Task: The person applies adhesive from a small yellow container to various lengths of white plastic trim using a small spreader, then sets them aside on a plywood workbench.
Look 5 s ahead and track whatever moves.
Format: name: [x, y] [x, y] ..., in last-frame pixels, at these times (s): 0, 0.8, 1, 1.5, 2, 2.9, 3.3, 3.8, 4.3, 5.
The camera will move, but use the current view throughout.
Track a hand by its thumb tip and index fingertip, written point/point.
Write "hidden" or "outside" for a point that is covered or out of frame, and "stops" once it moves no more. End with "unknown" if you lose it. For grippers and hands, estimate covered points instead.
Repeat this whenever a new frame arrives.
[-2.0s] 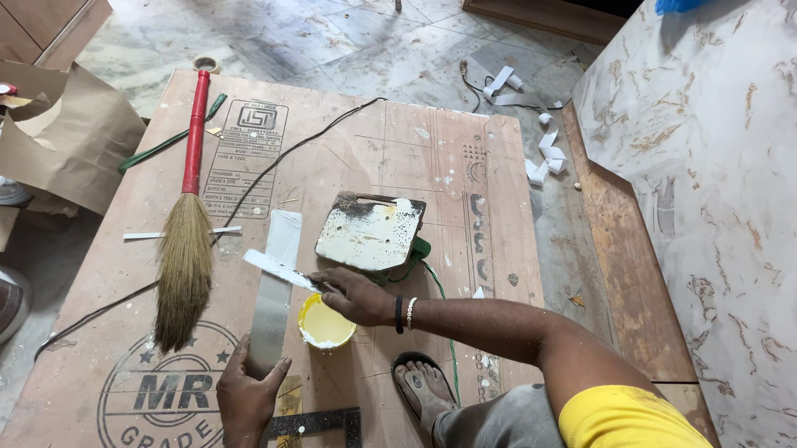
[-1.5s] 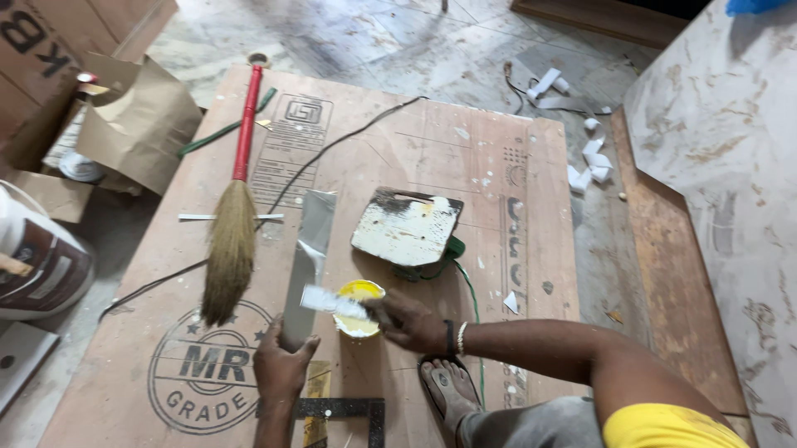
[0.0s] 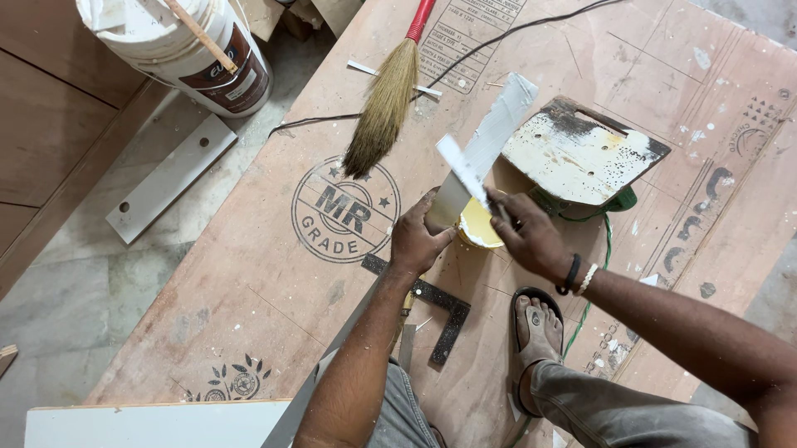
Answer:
long white plastic trim strip: [453, 193] [460, 182] [461, 175] [493, 154] [460, 158] [457, 179] [458, 179] [463, 176] stops
small flat glue spreader: [468, 177] [488, 162] [487, 224] [484, 182] [525, 143] [485, 224] [525, 225] [525, 235] [539, 234] [531, 176]
left hand: [455, 231]/[436, 190] [457, 225]/[438, 186] [457, 224]/[435, 185] [471, 226]/[443, 184] [450, 231]/[423, 195] [450, 238]/[425, 196] [451, 235]/[425, 195] stops
right hand: [497, 224]/[492, 195] [507, 209]/[511, 186] [516, 265]/[515, 239] [466, 224]/[468, 226] [545, 190]/[528, 191] [495, 223]/[496, 221] [554, 248]/[557, 230] [554, 261]/[552, 248] [563, 247]/[543, 261] [562, 199]/[539, 206]

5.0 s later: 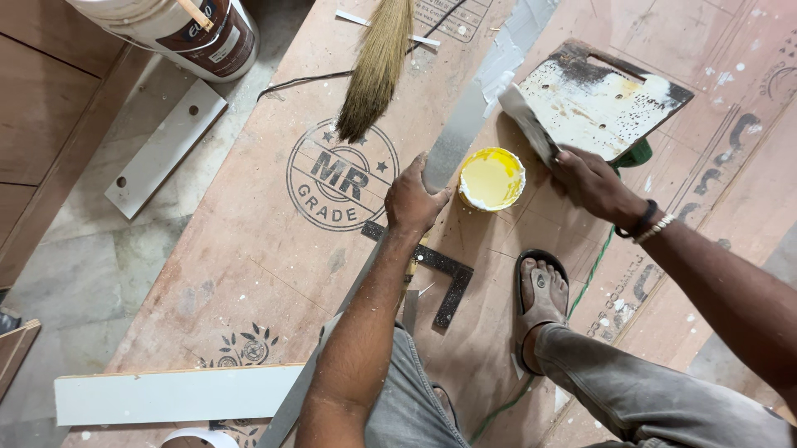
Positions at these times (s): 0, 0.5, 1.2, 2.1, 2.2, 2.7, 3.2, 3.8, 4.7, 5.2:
long white plastic trim strip: [460, 131] [460, 134] [469, 123] [470, 116] [469, 112] [470, 92] [491, 89] [457, 116] [448, 119] [452, 123]
small flat glue spreader: [530, 127] [496, 128] [517, 78] [532, 56] [513, 72] [474, 151] [483, 125] [522, 60] [480, 148] [498, 70]
left hand: [450, 190]/[422, 149] [456, 188]/[427, 145] [461, 188]/[437, 144] [459, 181]/[437, 138] [459, 181]/[437, 138] [458, 171]/[428, 129] [475, 174]/[430, 128] [445, 185]/[416, 149] stops
right hand: [563, 151]/[539, 160] [523, 164]/[524, 132] [537, 120]/[534, 102] [545, 104]/[549, 82] [533, 116]/[532, 94] [494, 187]/[504, 153] [465, 170]/[468, 175] [540, 101]/[544, 61] [498, 189]/[501, 166] [520, 114]/[518, 105]

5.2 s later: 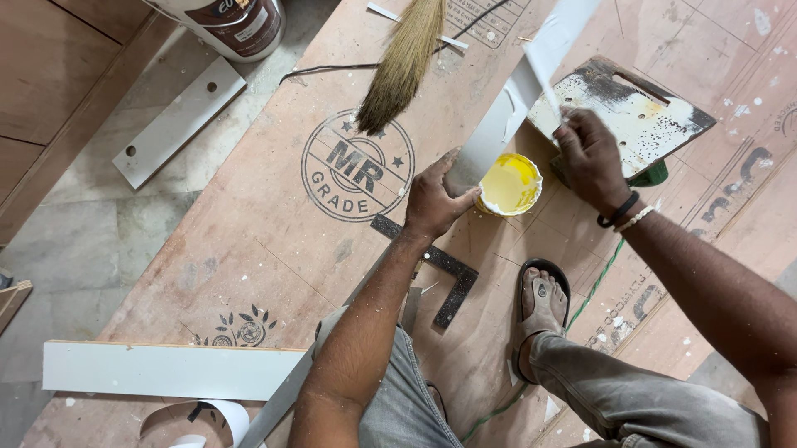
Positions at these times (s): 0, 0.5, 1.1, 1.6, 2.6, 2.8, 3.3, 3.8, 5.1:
long white plastic trim strip: [493, 131] [495, 129] [481, 140] [526, 116] [490, 129] [484, 137] [492, 135] [489, 132] [505, 138]
small flat glue spreader: [544, 83] [504, 178] [530, 186] [534, 171] [546, 199] [552, 210] [535, 139] [508, 167] [567, 103]
left hand: [479, 191]/[457, 149] [483, 191]/[455, 146] [470, 200]/[446, 151] [491, 191]/[476, 150] [471, 189]/[457, 139] [471, 189]/[458, 138] [484, 184]/[464, 145] [480, 182]/[462, 141] [489, 195]/[475, 141]
right hand: [561, 129]/[559, 120] [518, 222]/[529, 204] [548, 180]/[545, 184] [548, 181]/[542, 177] [569, 212]/[556, 240] [565, 215]/[559, 239] [558, 170]/[555, 163] [544, 196]/[544, 189] [591, 143]/[584, 148]

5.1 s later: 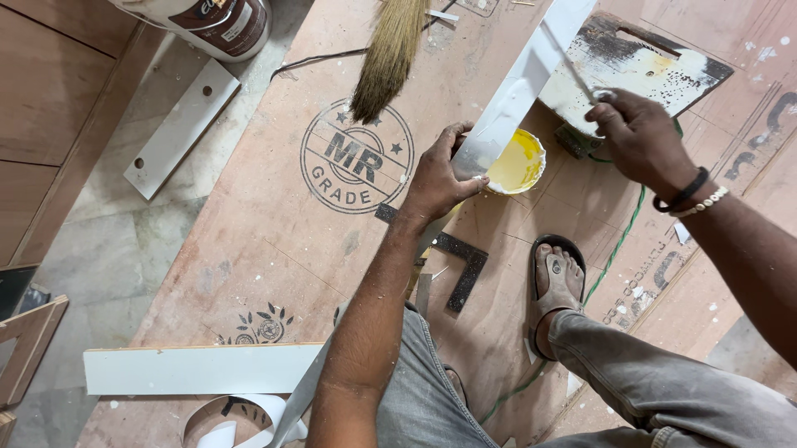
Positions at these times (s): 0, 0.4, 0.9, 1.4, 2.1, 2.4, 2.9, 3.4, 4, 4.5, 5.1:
long white plastic trim strip: [502, 116] [518, 86] [539, 64] [517, 87] [503, 82] [488, 93] [495, 89] [504, 75] [504, 97] [506, 79] [489, 91]
small flat glue spreader: [570, 67] [504, 97] [527, 106] [538, 87] [559, 47] [569, 36] [560, 21] [499, 111] [490, 105] [540, 25] [558, 34]
left hand: [490, 179]/[470, 121] [493, 170]/[472, 110] [496, 174]/[477, 101] [492, 185]/[463, 120] [480, 172]/[457, 126] [479, 165]/[455, 117] [483, 165]/[461, 114] [487, 161]/[461, 107] [487, 176]/[462, 101] [485, 167]/[457, 119] [482, 163]/[455, 113]
right hand: [600, 110]/[592, 116] [530, 148]/[543, 135] [512, 161]/[510, 161] [506, 144]/[512, 148] [580, 96]/[556, 102] [587, 91]/[590, 75] [586, 70]/[587, 63] [521, 164]/[534, 144] [510, 164]/[512, 142] [554, 90]/[558, 72] [592, 62]/[589, 57]

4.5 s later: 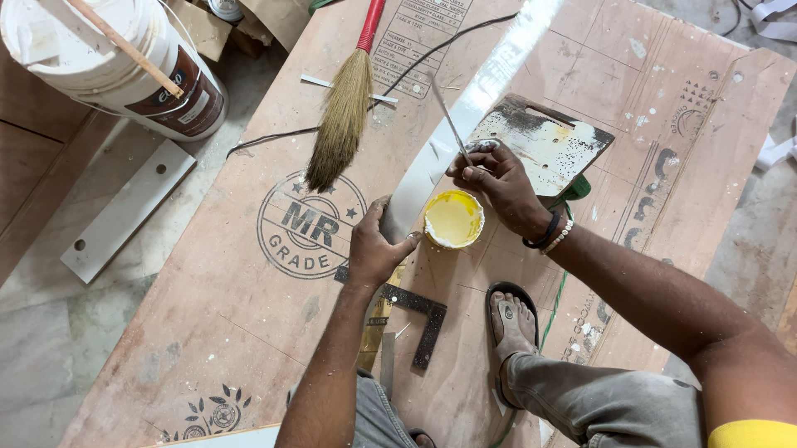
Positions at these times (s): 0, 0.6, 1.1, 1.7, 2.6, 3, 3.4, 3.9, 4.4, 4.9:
long white plastic trim strip: [430, 163] [417, 173] [415, 178] [425, 170] [427, 170] [418, 168] [427, 167] [426, 158] [424, 177] [426, 175]
small flat glue spreader: [451, 123] [468, 129] [425, 161] [461, 139] [415, 195] [406, 188] [414, 161] [441, 113] [471, 128] [451, 139]
left hand: [421, 236]/[393, 196] [418, 232]/[391, 192] [421, 230]/[391, 189] [420, 233]/[395, 190] [408, 239]/[389, 184] [394, 228]/[380, 174] [400, 200]/[389, 186] [427, 243]/[389, 187] [419, 248]/[393, 215] [425, 238]/[403, 207]
right hand: [469, 171]/[470, 157] [496, 149]/[494, 145] [455, 207]/[460, 191] [486, 175]/[490, 165] [441, 244]/[436, 218] [433, 234]/[428, 213] [434, 206]/[433, 192] [458, 164]/[458, 150] [482, 157]/[484, 152] [470, 155]/[469, 157]

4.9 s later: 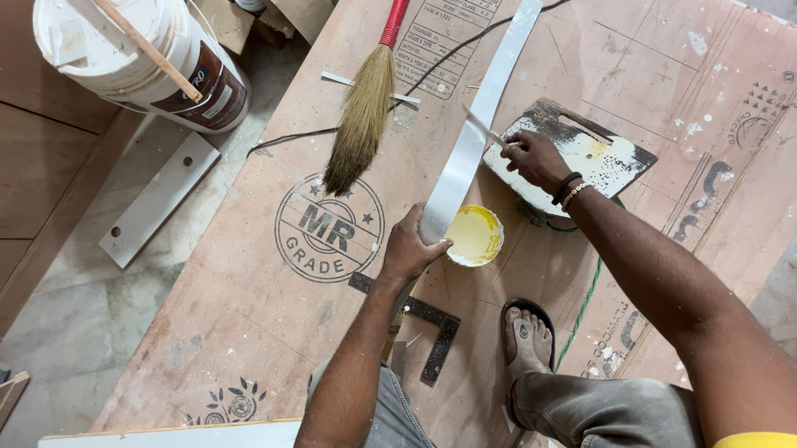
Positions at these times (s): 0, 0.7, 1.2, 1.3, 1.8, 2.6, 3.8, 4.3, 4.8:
small flat glue spreader: [487, 129] [512, 165] [473, 140] [461, 149] [498, 177] [466, 157] [455, 172] [474, 228] [433, 189]
left hand: [452, 241]/[431, 206] [451, 229]/[433, 199] [454, 229]/[434, 196] [453, 229]/[434, 195] [457, 225]/[439, 190] [462, 225]/[442, 188] [448, 215]/[440, 183] [425, 195]/[431, 175] [424, 203]/[423, 185]
right hand: [507, 148]/[506, 149] [536, 195]/[540, 187] [495, 160]/[495, 161] [489, 172]/[487, 167] [516, 211]/[520, 198] [497, 183]/[492, 178] [487, 205]/[486, 193] [496, 268]/[502, 245] [456, 234]/[453, 214]

